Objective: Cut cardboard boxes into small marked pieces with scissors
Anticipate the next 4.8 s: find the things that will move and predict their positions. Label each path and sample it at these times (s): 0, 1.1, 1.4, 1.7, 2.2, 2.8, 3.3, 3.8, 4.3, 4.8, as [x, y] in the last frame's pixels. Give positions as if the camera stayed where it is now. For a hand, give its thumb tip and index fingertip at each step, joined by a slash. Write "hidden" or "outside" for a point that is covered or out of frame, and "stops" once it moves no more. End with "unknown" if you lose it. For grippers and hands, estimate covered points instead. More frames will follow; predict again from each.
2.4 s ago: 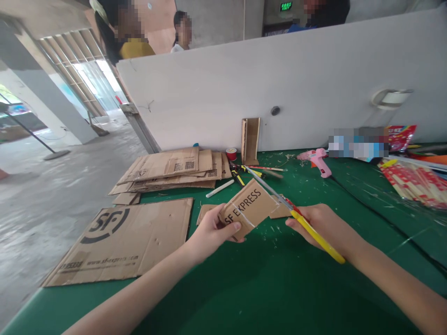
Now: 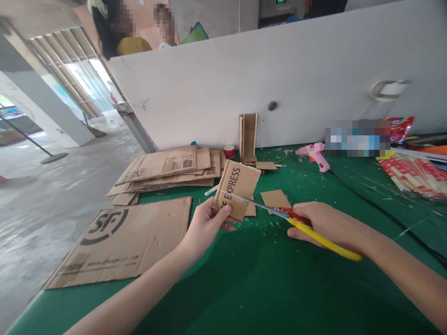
scissors with red and yellow handles: [289, 217] [288, 217] [289, 218] [288, 218] [287, 216] [281, 184] [272, 179] [272, 173] [273, 177] [272, 178]
cardboard piece printed SF EXPRESS: [236, 191] [234, 188] [233, 186] [235, 188] [237, 191] [234, 158] [226, 150] [220, 146] [225, 150] [228, 152]
left hand: [235, 206]/[233, 203] [232, 203]/[232, 202] [230, 202]/[231, 199] [232, 203]/[232, 200] [235, 205]/[233, 204] [232, 172]/[228, 174] [225, 164]/[222, 165] [216, 159]/[215, 158] [223, 163]/[220, 162] [225, 163]/[221, 165]
right hand: [285, 232]/[303, 231] [290, 237]/[294, 231] [289, 236]/[295, 231] [290, 236]/[295, 232] [287, 235]/[297, 227] [278, 200]/[291, 197] [266, 188]/[277, 192] [268, 180]/[270, 192] [268, 186]/[274, 194] [267, 191]/[276, 192]

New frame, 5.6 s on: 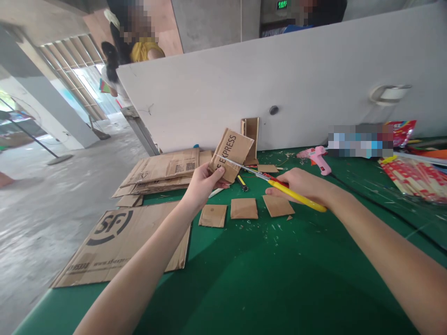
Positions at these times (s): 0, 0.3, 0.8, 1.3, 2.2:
cardboard piece printed SF EXPRESS: [231, 155] [231, 155] [234, 159] [232, 158] [236, 167]
left hand: [229, 168]/[225, 170] [228, 168]/[223, 171] [232, 172]/[227, 174] [231, 172]/[227, 173] [236, 177]/[232, 179]
right hand: [264, 195]/[286, 197] [264, 195]/[284, 198] [263, 196]/[284, 199] [261, 196]/[283, 201] [256, 197]/[283, 203]

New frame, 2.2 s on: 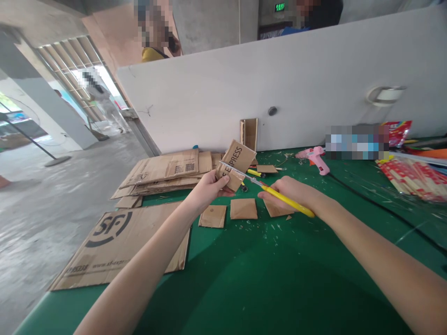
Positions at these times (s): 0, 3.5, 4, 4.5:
scissors with red and yellow handles: [267, 188] [299, 189] stops
cardboard piece printed SF EXPRESS: [235, 167] [135, 200] stops
small cardboard square with a dot mark: [213, 217] [221, 214] [245, 211] [242, 191]
small plain cardboard square: [244, 208] [244, 208] [250, 211] [244, 191]
left hand: [235, 177]/[231, 179] [221, 224]/[218, 208] [246, 224]/[246, 205] [241, 196]/[241, 193]

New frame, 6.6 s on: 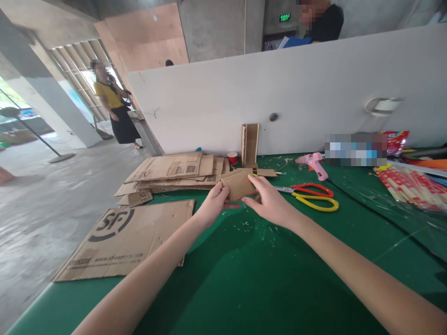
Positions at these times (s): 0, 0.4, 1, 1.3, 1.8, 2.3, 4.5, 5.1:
small cardboard square with a dot mark: [240, 185] [240, 187] [238, 186] [240, 187] [240, 186] [239, 186] [229, 187] [228, 183]
left hand: [234, 186]/[237, 184] [236, 187]/[239, 186] [238, 191]/[237, 185] [238, 192]/[239, 185] [239, 191]/[240, 186] [240, 191]/[238, 188] [229, 185]/[228, 183] [224, 181]/[225, 180]
right hand: [243, 198]/[245, 176] [249, 187]/[250, 188] [245, 190]/[247, 188] stops

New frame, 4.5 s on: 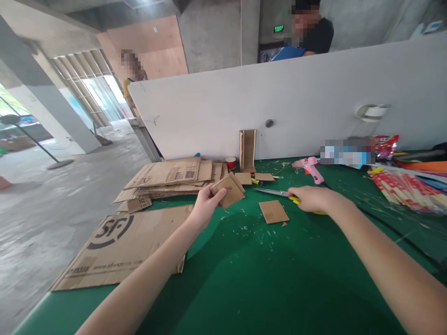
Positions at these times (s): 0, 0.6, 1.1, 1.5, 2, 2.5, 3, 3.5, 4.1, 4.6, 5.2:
scissors with red and yellow handles: hidden [291, 195] [282, 186] [276, 190] [268, 196] [265, 197] [264, 197] [263, 198] [261, 200] stops
small cardboard square with a dot mark: [228, 192] [226, 187] [221, 185] [220, 183] [221, 184] [224, 187] [221, 186] [220, 185] [223, 187] [228, 191] [227, 190]
small plain cardboard square: [233, 185] [231, 181] [225, 178] [224, 178] [224, 179] [226, 181] [223, 181] [222, 180] [225, 183] [230, 188] [229, 188]
left hand: [227, 189]/[226, 188] [222, 186]/[224, 184] [218, 183]/[218, 182] [216, 182]/[216, 182] [219, 183]/[219, 182] [220, 185]/[220, 184] [220, 185]/[220, 185] [217, 185]/[219, 184] [220, 186]/[221, 184] [225, 189]/[227, 186] [224, 188]/[226, 185]

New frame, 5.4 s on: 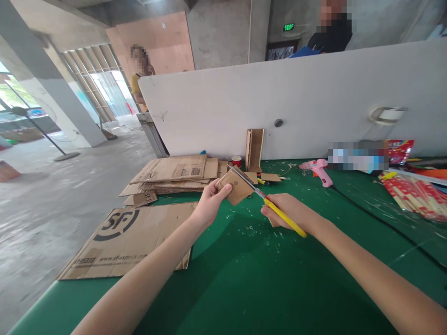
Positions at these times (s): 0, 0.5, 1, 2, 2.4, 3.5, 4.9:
scissors with red and yellow handles: [267, 201] [261, 204] [262, 204] [271, 185] [266, 189] [296, 183] [296, 184]
small cardboard square with a dot mark: [235, 188] [234, 185] [233, 188] [249, 196] [248, 199] [271, 186] [271, 187]
small plain cardboard square: [237, 185] [235, 184] [234, 187] [250, 195] [249, 197] [272, 185] [272, 186]
left hand: [233, 187]/[235, 183] [230, 183]/[233, 180] [231, 184]/[235, 181] [246, 195]/[248, 191] [250, 200]/[248, 191] [239, 173]/[237, 168] [242, 174]/[240, 169]
right hand: [259, 210]/[272, 214] [251, 208]/[264, 220] [252, 206]/[264, 219] [253, 200]/[255, 205] [253, 204]/[258, 207] [275, 188]/[279, 194] [275, 187]/[278, 196]

